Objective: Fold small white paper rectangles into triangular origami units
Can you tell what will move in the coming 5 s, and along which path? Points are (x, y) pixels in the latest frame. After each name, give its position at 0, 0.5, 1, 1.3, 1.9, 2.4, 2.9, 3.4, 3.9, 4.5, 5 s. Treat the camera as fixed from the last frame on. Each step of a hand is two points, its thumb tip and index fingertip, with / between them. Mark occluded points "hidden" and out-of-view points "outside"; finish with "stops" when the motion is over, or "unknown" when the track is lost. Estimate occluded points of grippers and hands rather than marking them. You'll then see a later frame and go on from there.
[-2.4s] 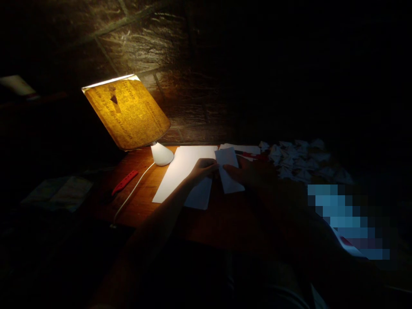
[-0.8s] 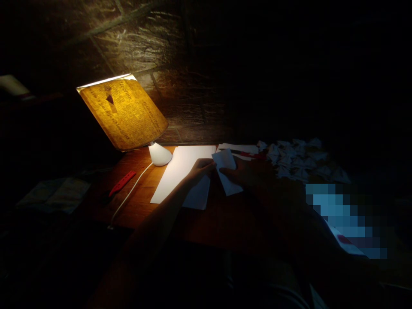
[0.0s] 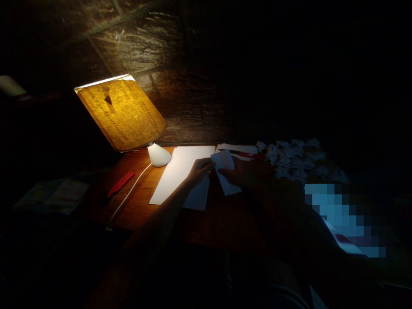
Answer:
left hand: (219, 163)/(212, 171) (219, 163)/(213, 170) (219, 162)/(213, 170) (219, 162)/(210, 171) (219, 161)/(210, 172) (222, 165)/(213, 175) (222, 164)/(212, 174) (222, 163)/(210, 173) (224, 168)/(209, 175) (224, 170)/(208, 176) (218, 161)/(209, 171)
right hand: (217, 170)/(220, 161) (218, 169)/(219, 161) (217, 170)/(219, 162) (218, 169)/(220, 161) (215, 170)/(220, 160) (215, 167)/(220, 159) (215, 166)/(221, 158) (223, 157)/(223, 162) (227, 152)/(232, 163) (231, 151)/(237, 162) (222, 159)/(225, 167)

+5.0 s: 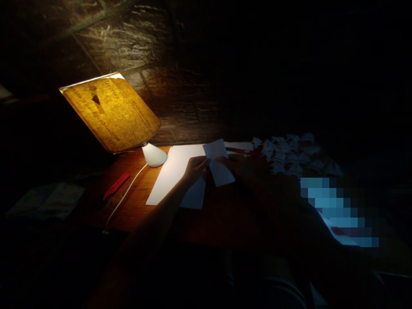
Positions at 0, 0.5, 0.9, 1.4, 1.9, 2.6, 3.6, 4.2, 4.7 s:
small folded white paper rectangle: (218, 163) (217, 160) (214, 156) (214, 155) (213, 156) (213, 156) stops
right hand: (217, 157)/(221, 164) (215, 161)/(218, 165) (214, 173)/(215, 160) stops

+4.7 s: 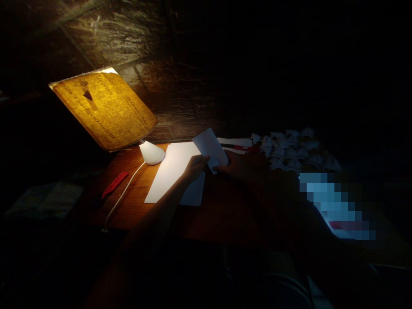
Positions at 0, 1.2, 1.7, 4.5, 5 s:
small folded white paper rectangle: (210, 150) (206, 147) (204, 148) (222, 168) (219, 168)
left hand: (212, 156)/(207, 166) (206, 152)/(203, 164) (205, 152)/(201, 164) (218, 170)/(203, 175) (219, 171)/(204, 174)
right hand: (213, 170)/(213, 158) (213, 158)/(219, 163) (213, 157)/(220, 163) (219, 150)/(226, 160) (220, 149)/(226, 159)

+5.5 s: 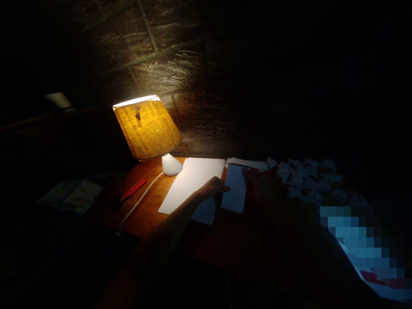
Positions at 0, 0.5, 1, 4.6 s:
small folded white paper rectangle: (234, 188) (233, 188) (233, 183) (230, 178)
left hand: (234, 190)/(216, 191) (234, 189)/(216, 190) (234, 186)/(221, 191) (231, 179)/(219, 187)
right hand: (242, 168)/(243, 177) (242, 167)/(242, 175) (234, 172)/(241, 182) unknown

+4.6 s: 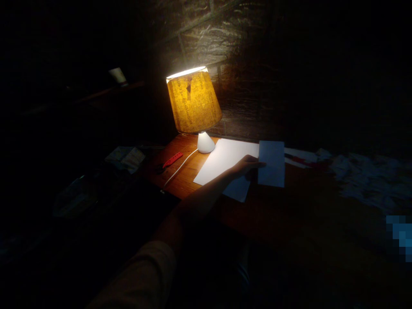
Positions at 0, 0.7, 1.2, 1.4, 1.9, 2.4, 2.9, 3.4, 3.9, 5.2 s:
small folded white paper rectangle: (271, 164) (272, 165) (273, 165) (273, 163) (269, 157) (266, 154) (266, 154) (276, 171) (277, 175) (278, 176)
left hand: (273, 165)/(256, 171) (273, 165)/(256, 171) (273, 166)/(255, 171) (271, 164)/(255, 172) (268, 159)/(256, 168) (267, 157)/(256, 166) (267, 156)/(256, 165) (275, 172)/(257, 175) (274, 176)/(258, 178) (276, 177)/(254, 177)

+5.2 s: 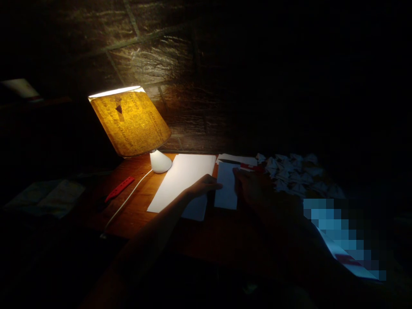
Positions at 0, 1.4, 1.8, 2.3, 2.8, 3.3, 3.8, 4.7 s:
small folded white paper rectangle: (227, 185) (227, 184) (227, 182) (225, 179) (221, 171) (218, 167) (215, 164) (217, 167)
left hand: (226, 187)/(209, 190) (225, 187)/(210, 190) (224, 185)/(215, 189) (224, 182)/(215, 186) (220, 176)/(215, 182) (216, 170)/(211, 179) (213, 167)/(210, 176) (211, 164)/(207, 174)
right hand: (232, 168)/(235, 180) (232, 165)/(234, 180) (228, 168)/(235, 184) (229, 169)/(234, 184) (225, 172)/(227, 180) (224, 174)/(224, 181) (222, 176)/(224, 180) (218, 184)/(221, 180)

